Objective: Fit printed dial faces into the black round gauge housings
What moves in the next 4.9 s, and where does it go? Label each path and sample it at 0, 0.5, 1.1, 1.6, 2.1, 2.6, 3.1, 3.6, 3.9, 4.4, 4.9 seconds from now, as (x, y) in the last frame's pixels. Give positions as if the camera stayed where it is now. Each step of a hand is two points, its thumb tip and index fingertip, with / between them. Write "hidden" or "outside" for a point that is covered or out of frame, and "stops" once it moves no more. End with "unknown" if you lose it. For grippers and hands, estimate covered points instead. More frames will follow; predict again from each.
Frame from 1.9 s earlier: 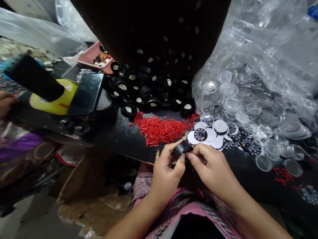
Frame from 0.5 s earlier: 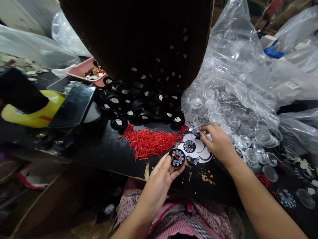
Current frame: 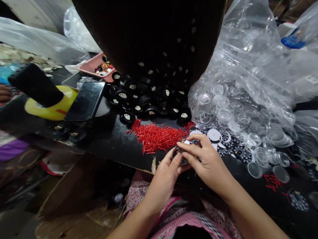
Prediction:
black round gauge housing with dial: (181, 156) (179, 165) (183, 157) (166, 166) hidden hidden hidden hidden hidden hidden hidden
black round gauge housing: (127, 118) (127, 118) (127, 118) (127, 118) (127, 118) (127, 118) (125, 124) (123, 131) (136, 140) (171, 166) (167, 155)
printed black dial face: (196, 143) (196, 143) (196, 143) (196, 143) (196, 143) (196, 143) (196, 143) (196, 143) (196, 143) (196, 142) (190, 152)
clear round plastic cover: (183, 153) (180, 165) (183, 157) (167, 167) hidden hidden hidden hidden hidden hidden hidden
left hand: (180, 151)/(185, 143) (188, 168)/(187, 153) (182, 156)/(181, 139) (168, 166)/(172, 154) unknown
right hand: (187, 151)/(179, 144) (181, 148)/(186, 163) (191, 137)/(184, 148) (169, 155)/(169, 161) (172, 162)/(167, 155) (182, 147)/(176, 153) (178, 152)/(173, 158) (175, 157)/(171, 160) (169, 164)/(167, 158) (192, 148)/(191, 138) (190, 151)/(187, 141)

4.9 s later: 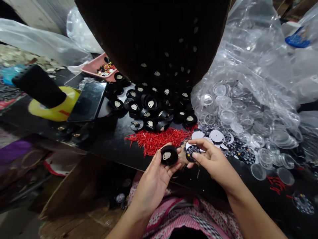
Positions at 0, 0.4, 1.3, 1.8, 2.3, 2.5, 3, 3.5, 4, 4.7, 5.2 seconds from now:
black round gauge housing: (169, 156) (182, 155) (175, 158) (172, 154) (177, 149) (179, 149) (180, 155) (183, 151) (182, 150) (183, 155) (179, 157)
printed black dial face: (193, 153) (184, 157) (176, 158) (173, 154) (178, 148) (180, 149) (181, 149) (182, 150) (183, 150) (184, 155) (179, 157)
clear round plastic cover: hidden hidden hidden hidden hidden hidden hidden hidden (208, 124) (185, 155) (180, 157)
left hand: (162, 149)/(172, 146) (180, 159)/(181, 147) (178, 161)/(176, 151) (169, 154)/(171, 146) (175, 151)/(173, 140) (180, 153)/(180, 143) (182, 161)/(181, 151) (184, 157)/(183, 145) (179, 151)/(181, 141) (185, 154)/(186, 144) (180, 155)/(183, 147)
right hand: (193, 152)/(189, 142) (188, 152)/(190, 152) (192, 145)/(189, 147) (185, 143)/(187, 145) (182, 155)/(184, 159) (185, 154)/(186, 159) (186, 159)/(191, 167) (189, 153)/(187, 156) (203, 124)/(201, 120) (186, 150)/(181, 145) (182, 139)/(184, 155)

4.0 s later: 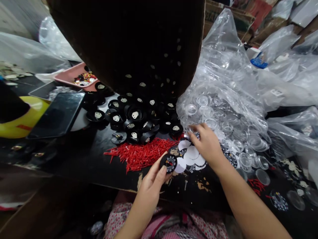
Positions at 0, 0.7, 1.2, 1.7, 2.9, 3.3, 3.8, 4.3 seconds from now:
black round gauge housing: (168, 163) (169, 169) (164, 172) (96, 215) hidden hidden hidden hidden
black round gauge housing: (176, 129) (176, 129) (176, 129) (177, 129) (156, 175) (162, 167) (171, 172) (172, 173)
printed black dial face: (169, 163) (169, 169) (164, 172) (98, 213) hidden hidden hidden hidden
printed black dial face: hidden hidden hidden hidden (180, 164) (173, 175) stops
clear round plastic cover: (193, 134) (170, 169) (165, 172) (98, 213) hidden hidden hidden hidden
left hand: (164, 165)/(167, 154) (170, 168)/(172, 157) (166, 169)/(169, 160) (98, 212)/(96, 204) (148, 171)/(156, 164) (155, 164)/(163, 156) (168, 175)/(170, 162) (172, 176)/(175, 165)
right hand: (188, 135)/(187, 131) (171, 163)/(166, 159) (167, 153)/(169, 169) (180, 134)/(178, 121) (185, 165)/(178, 159) (174, 173)/(171, 165) (174, 167)/(177, 170) (176, 168)/(180, 170)

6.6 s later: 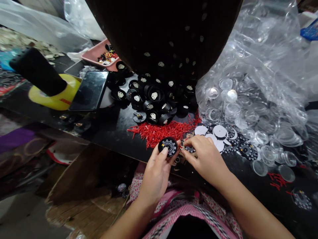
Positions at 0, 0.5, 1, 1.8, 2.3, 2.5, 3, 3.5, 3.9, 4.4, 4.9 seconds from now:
black round gauge housing: (168, 147) (166, 143) (180, 147) (183, 148) (181, 145) (186, 148) (188, 146) (187, 158) (133, 178) hidden hidden
black round gauge housing: (140, 117) (140, 117) (140, 117) (140, 117) (140, 117) (140, 117) (140, 117) (140, 117) (140, 117) (136, 116) (166, 151)
printed black dial face: (169, 147) (167, 142) (181, 146) (182, 146) (182, 146) (187, 149) (188, 147) (188, 159) hidden hidden hidden
clear round plastic cover: hidden hidden hidden hidden hidden (214, 114) (209, 122) (188, 158) hidden hidden hidden
left hand: (167, 146)/(171, 140) (169, 145)/(165, 132) (182, 152)/(180, 142) (182, 152)/(182, 140) (178, 150)/(179, 138) (181, 149)/(184, 139) (180, 145)/(188, 139) (194, 158)/(194, 145) (138, 175)/(139, 162) (144, 119)/(135, 107) (157, 144)/(170, 142)
right hand: (181, 150)/(183, 147) (185, 151)/(185, 154) (187, 151)/(187, 156) (189, 149)/(186, 151) (205, 127)/(203, 122) (215, 119)/(213, 108) (215, 131)/(208, 124) (191, 140)/(192, 150) (185, 146)/(184, 151) (178, 162)/(178, 169) (171, 162)/(170, 139)

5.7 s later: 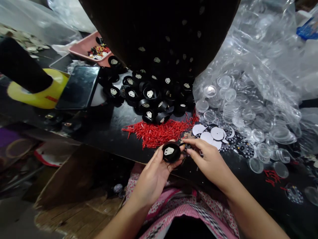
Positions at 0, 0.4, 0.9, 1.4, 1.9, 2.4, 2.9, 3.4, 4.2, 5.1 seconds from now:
black round gauge housing: (171, 152) (180, 151) (181, 155) (166, 150) (166, 146) (172, 143) (180, 147) (178, 150) (182, 147) (180, 150)
printed black dial face: (185, 147) (182, 153) (183, 157) (167, 151) (167, 146) (173, 143) (181, 146) (181, 147) (182, 148) (181, 151)
clear round plastic cover: hidden hidden hidden hidden hidden hidden hidden hidden (212, 115) (183, 148)
left hand: (160, 145)/(173, 144) (177, 152)/(179, 140) (183, 159)/(184, 146) (169, 152)/(168, 144) (168, 147)/(171, 144) (173, 147)/(169, 135) (182, 151)/(181, 142) (181, 156)/(179, 145) (177, 148)/(179, 141) (178, 144)/(184, 137)
right hand: (191, 148)/(183, 140) (188, 147)/(182, 142) (189, 152)/(189, 149) (187, 141)/(185, 140) (181, 147)/(182, 148) (183, 151)/(184, 155) (186, 150)/(187, 157) (185, 155)/(187, 164) (188, 149)/(185, 153) (189, 145)/(181, 137)

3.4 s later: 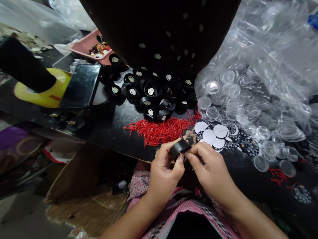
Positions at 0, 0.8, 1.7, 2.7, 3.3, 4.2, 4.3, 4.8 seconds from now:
black round gauge housing: (151, 114) (151, 114) (151, 114) (151, 114) (174, 142) (179, 147) (178, 142) (184, 143)
printed black dial face: hidden hidden hidden hidden hidden (205, 140) (199, 150) (190, 148)
clear round plastic cover: hidden (215, 112) (185, 145) hidden hidden hidden hidden hidden
left hand: (183, 154)/(181, 143) (179, 146)/(181, 139) (180, 141)/(186, 135) (145, 129)/(144, 113) (172, 146)/(165, 124) (170, 139)/(182, 138) (169, 137)/(183, 136) (177, 142)/(181, 134)
right hand: (187, 152)/(189, 161) (190, 146)/(187, 151) (191, 143)/(182, 134) (173, 155)/(173, 162) (178, 148)/(179, 141) (206, 142)/(204, 141) (198, 149)/(195, 148) (196, 144)/(188, 140)

